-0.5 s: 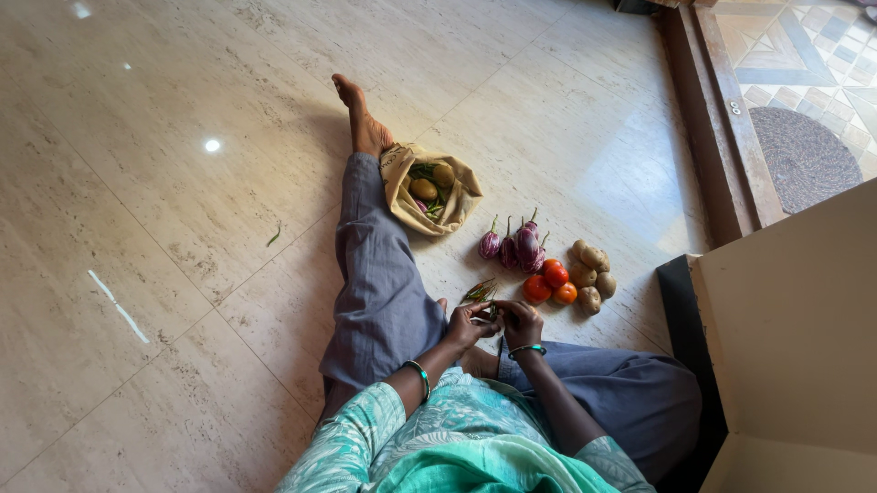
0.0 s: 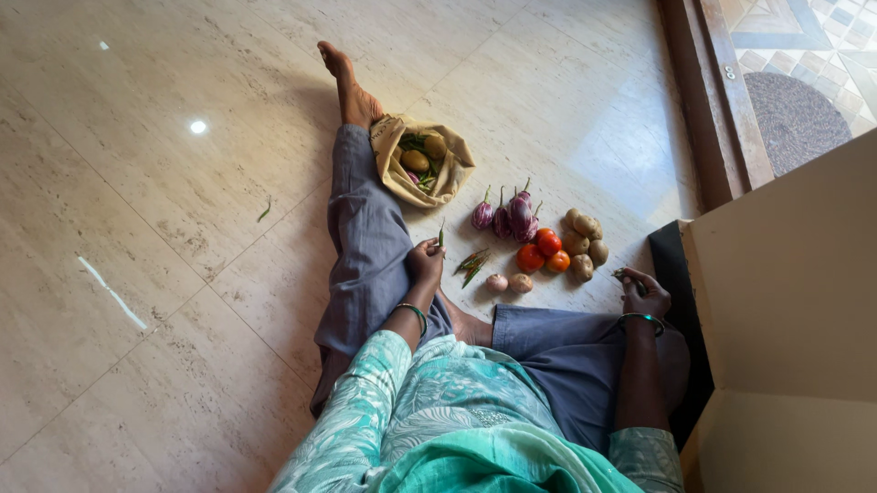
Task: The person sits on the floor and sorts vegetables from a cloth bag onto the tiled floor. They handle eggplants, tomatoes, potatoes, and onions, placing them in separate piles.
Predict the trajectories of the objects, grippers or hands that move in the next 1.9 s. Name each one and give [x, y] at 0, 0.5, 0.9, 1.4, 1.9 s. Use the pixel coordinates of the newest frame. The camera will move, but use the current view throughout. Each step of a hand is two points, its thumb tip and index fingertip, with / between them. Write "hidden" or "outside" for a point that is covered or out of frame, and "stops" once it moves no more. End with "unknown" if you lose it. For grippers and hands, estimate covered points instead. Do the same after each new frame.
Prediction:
single green chili: [440, 237] [476, 254] [486, 263] [486, 255] [477, 271]
small bunch of green chilies: [626, 279] [610, 282] [606, 280] [602, 279] [597, 278]
left hand: [449, 244]/[443, 237] [475, 259]/[470, 251] [483, 265]/[473, 251] [479, 251]/[475, 251] [472, 249]/[465, 251]
right hand: [627, 273]/[627, 267] [609, 280]/[610, 273] [606, 278]/[606, 271] stops

